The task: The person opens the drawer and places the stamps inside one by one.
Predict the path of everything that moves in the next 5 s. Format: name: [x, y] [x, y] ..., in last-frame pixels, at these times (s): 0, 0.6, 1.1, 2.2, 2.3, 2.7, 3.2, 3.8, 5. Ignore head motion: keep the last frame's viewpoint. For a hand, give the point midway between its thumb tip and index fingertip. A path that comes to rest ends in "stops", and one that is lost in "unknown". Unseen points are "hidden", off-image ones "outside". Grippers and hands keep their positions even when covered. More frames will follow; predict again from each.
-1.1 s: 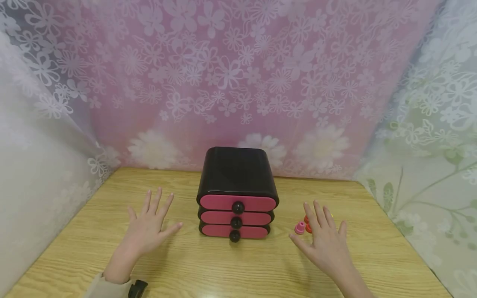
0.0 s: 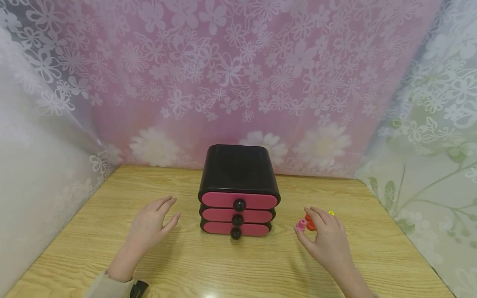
pink top drawer with black knob: [239, 199] [239, 199] [239, 199] [239, 199] [239, 199] [239, 199] [238, 197] [238, 197] [239, 210]
left hand: [183, 206] [190, 195] [203, 184] [217, 175] stops
right hand: [306, 219] [298, 217] [283, 218] [244, 210] [243, 211] [241, 210] [240, 207] [240, 207] [240, 232]

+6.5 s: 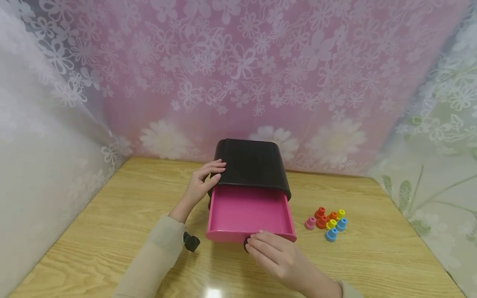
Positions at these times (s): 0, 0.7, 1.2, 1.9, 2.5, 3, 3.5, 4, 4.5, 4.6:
right hand: [255, 250] [255, 253] [257, 252] [295, 227] [315, 217] [328, 216] [335, 219] [337, 225] [335, 232] [335, 232]

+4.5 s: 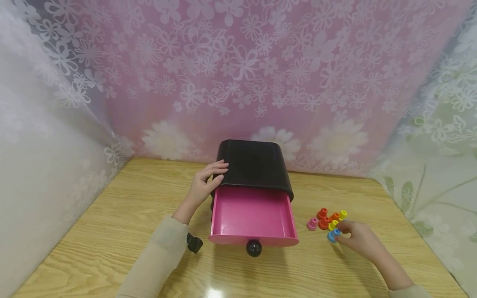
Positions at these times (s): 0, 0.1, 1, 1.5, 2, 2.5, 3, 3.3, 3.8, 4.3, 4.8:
blue stamp: [334, 235] [334, 236] [334, 234] [331, 219] [322, 214] [310, 214] [292, 212] [278, 210] [258, 208] [244, 212] [237, 218]
right hand: [338, 233] [338, 233] [338, 231] [335, 218] [327, 214] [316, 213] [297, 212] [283, 211] [263, 209] [248, 212] [242, 220]

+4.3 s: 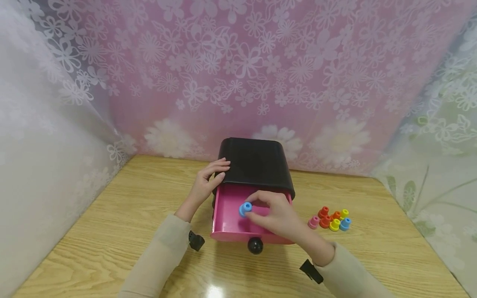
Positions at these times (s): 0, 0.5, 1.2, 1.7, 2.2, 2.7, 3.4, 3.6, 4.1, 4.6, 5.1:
blue stamp: [246, 209] [239, 216] [239, 219] stops
right hand: [250, 210] [244, 218] [244, 221] [244, 222] [244, 221] [252, 213] [282, 207] [295, 207] [317, 211] [333, 213] [345, 211]

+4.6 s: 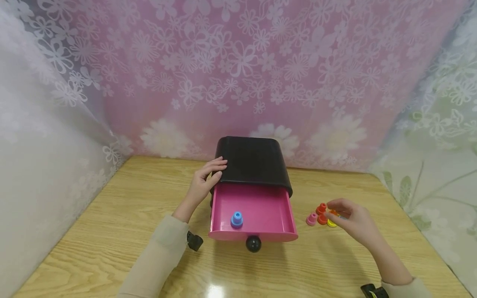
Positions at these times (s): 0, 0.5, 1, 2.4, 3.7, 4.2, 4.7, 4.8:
yellow stamp: [332, 223] [332, 223] [332, 223] [332, 223] [335, 218] [330, 210] [319, 205] [316, 205]
right hand: [330, 210] [342, 208] [347, 210] [338, 218] [342, 219] [336, 210] [325, 207] [323, 206]

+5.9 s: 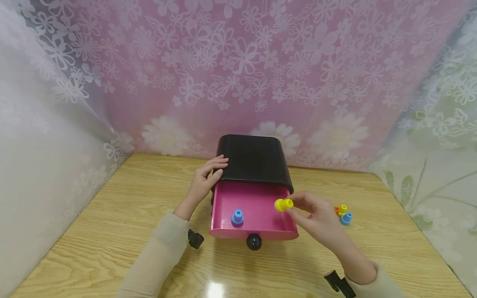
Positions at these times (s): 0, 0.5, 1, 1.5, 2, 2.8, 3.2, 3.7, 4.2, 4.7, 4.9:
yellow stamp: [283, 204] [272, 208] [267, 212] [267, 215] stops
right hand: [291, 207] [280, 210] [275, 214] [274, 216] [272, 218] [273, 219] [274, 218] [273, 221] [261, 248] [257, 253] [258, 252]

